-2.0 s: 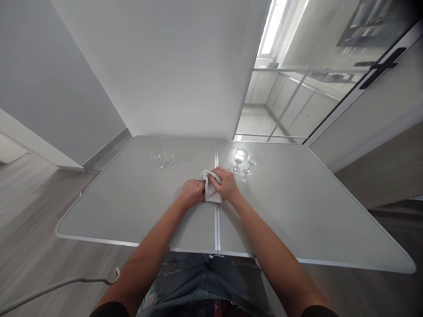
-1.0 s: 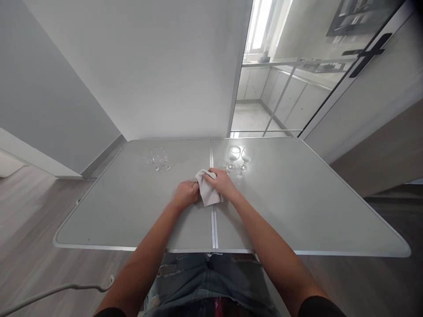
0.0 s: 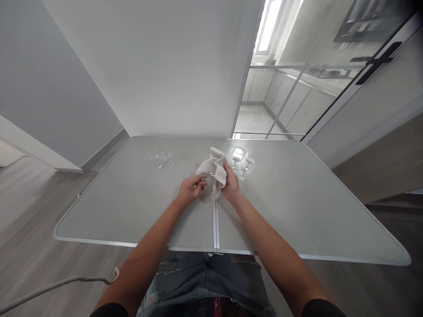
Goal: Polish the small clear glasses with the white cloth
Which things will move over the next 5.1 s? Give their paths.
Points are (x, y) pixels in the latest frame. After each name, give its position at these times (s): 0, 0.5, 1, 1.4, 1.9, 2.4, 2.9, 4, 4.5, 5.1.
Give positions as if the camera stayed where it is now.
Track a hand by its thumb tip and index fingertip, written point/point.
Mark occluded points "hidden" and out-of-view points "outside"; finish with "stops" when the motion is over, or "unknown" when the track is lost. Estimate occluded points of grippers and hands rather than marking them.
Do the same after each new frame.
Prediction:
white cloth: (214, 171) (206, 174) (205, 179) (206, 183) (209, 171) (210, 171) (208, 177) (208, 178) (207, 179) (209, 187)
small clear stemmed glass: (208, 180) (203, 178) (198, 175) (191, 171) (194, 171) (198, 175) stops
left hand: (204, 182)/(206, 183) (203, 183)/(202, 187) (200, 178)/(199, 172) (194, 170)/(192, 165) (196, 173)/(194, 165) (195, 175)/(196, 166) (200, 178)/(198, 165) (198, 176)/(195, 164) (198, 175)/(195, 164) (193, 177)/(198, 166)
right hand: (225, 161)/(217, 167) (206, 173)/(206, 164) (204, 176)/(205, 178) (211, 170)/(210, 178) (219, 176)/(213, 175) (216, 170)/(213, 170) (212, 175)/(210, 174) (209, 175)/(208, 176) (205, 181)/(202, 180) (205, 182)/(205, 185)

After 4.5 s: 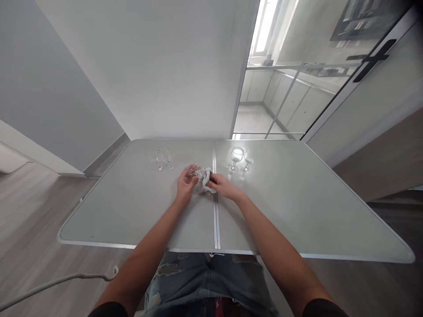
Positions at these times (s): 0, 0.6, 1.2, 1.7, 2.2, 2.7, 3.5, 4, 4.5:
white cloth: (207, 180) (209, 188) (207, 187) (210, 189) (204, 176) (206, 176) (209, 175) (205, 179) (208, 174)
small clear stemmed glass: (196, 175) (197, 174) (197, 174) (197, 174) (195, 172) (196, 173) (191, 178) (186, 176) (188, 176)

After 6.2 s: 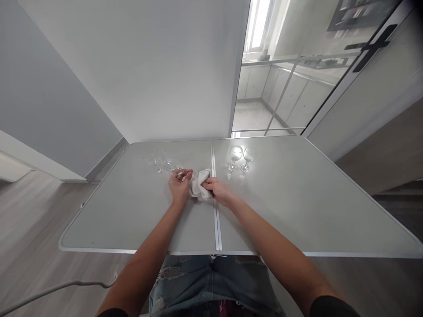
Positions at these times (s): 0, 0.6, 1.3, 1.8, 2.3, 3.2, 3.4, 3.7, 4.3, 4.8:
white cloth: (201, 185) (214, 184) (209, 184) (276, 167) (275, 182) (267, 180) (268, 181) (266, 180) (272, 190) (252, 203)
small clear stemmed glass: (182, 174) (185, 174) (203, 171) (292, 138) (270, 158) (263, 162) (263, 162) (262, 163) stops
small clear stemmed glass: (167, 161) (167, 161) (167, 161) (167, 161) (167, 161) (167, 161) (167, 161) (167, 161) (168, 167) (169, 170)
left hand: (192, 172)/(185, 172) (194, 174)/(188, 172) (205, 180)/(204, 176) (201, 177)/(203, 176) (195, 174)/(202, 177) (195, 173)/(202, 178) (185, 173)/(192, 181) (166, 172)/(171, 175) (171, 172)/(163, 171) (177, 172)/(164, 167)
right hand: (199, 185)/(200, 188) (215, 173)/(215, 183) (203, 183)/(200, 182) (270, 146)/(268, 147) (261, 165)/(263, 165) (259, 166)/(259, 166) (258, 167)/(258, 167) (257, 167)/(259, 167) (254, 181)/(266, 182) (236, 192)/(242, 197)

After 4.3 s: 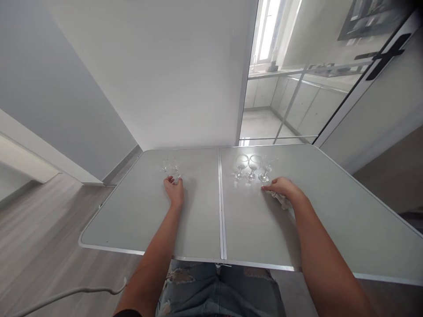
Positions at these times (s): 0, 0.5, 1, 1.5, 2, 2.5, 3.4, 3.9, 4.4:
white cloth: (280, 199) (258, 211) (234, 195) (237, 168) (214, 175) (214, 189) (217, 184) (215, 194) (217, 188)
small clear stemmed glass: (176, 173) (178, 176) (182, 178) (210, 185) (208, 183) (212, 189) (213, 187) (213, 194) (215, 189)
left hand: (179, 178)/(172, 177) (185, 178)/(174, 173) (190, 177)/(184, 175) (212, 194)/(205, 183) (210, 191)/(203, 182) (216, 198)/(210, 187) (214, 194)/(209, 184) (216, 205)/(213, 197) (216, 200)/(213, 200)
right hand: (261, 190)/(274, 191) (241, 199)/(248, 205) (234, 188)/(230, 188) (247, 166)/(244, 164) (216, 184)/(216, 184) (215, 195)/(209, 179) (221, 179)/(220, 171) (220, 190)/(209, 188) (224, 182)/(215, 180)

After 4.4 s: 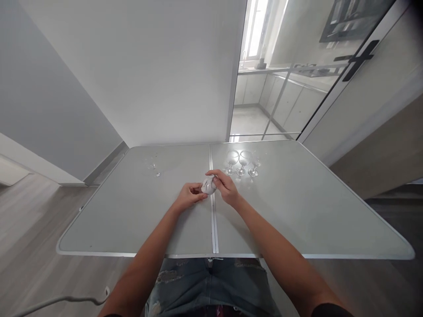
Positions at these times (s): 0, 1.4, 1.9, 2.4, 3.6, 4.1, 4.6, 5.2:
white cloth: (209, 185) (204, 179) (202, 194) (211, 182) (215, 193) (207, 184) (214, 192) (206, 192)
small clear stemmed glass: (207, 186) (193, 180) (200, 184) (206, 189) (207, 192) (203, 181) (207, 190) (201, 179)
left hand: (208, 196)/(205, 197) (188, 178)/(198, 184) unknown
right hand: (216, 179)/(207, 177) (210, 178)/(207, 176) (203, 189)/(198, 188) (215, 172)/(212, 177) (209, 178)/(215, 189) (207, 182)/(204, 171) (210, 179)/(212, 187) (207, 181)/(203, 179)

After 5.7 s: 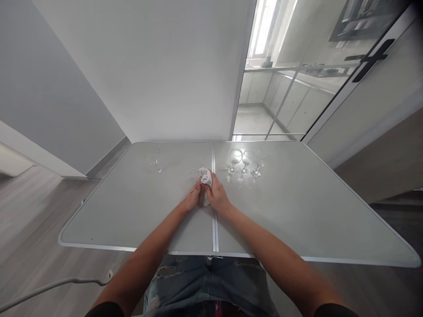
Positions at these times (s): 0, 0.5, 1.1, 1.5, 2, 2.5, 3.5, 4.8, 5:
white cloth: (205, 183) (204, 183) (211, 188) (207, 195) (204, 196) (205, 191) (207, 192) (210, 194) (206, 194)
small clear stemmed glass: (204, 177) (203, 175) (196, 175) stops
left hand: (199, 181)/(208, 175) (196, 179)/(207, 174) (194, 177)/(195, 168) (193, 177)/(193, 167) (196, 179)/(194, 167) (196, 179)/(193, 168) (196, 180)/(193, 169) (189, 181)/(196, 170) (197, 179)/(194, 169)
right hand: (205, 183)/(204, 170) (207, 184)/(203, 179) (212, 173)/(212, 182) (203, 183)/(200, 187) (201, 185)/(202, 188) (202, 186)/(203, 187) (203, 187)/(205, 187) (204, 182)/(203, 189) (202, 185)/(204, 187)

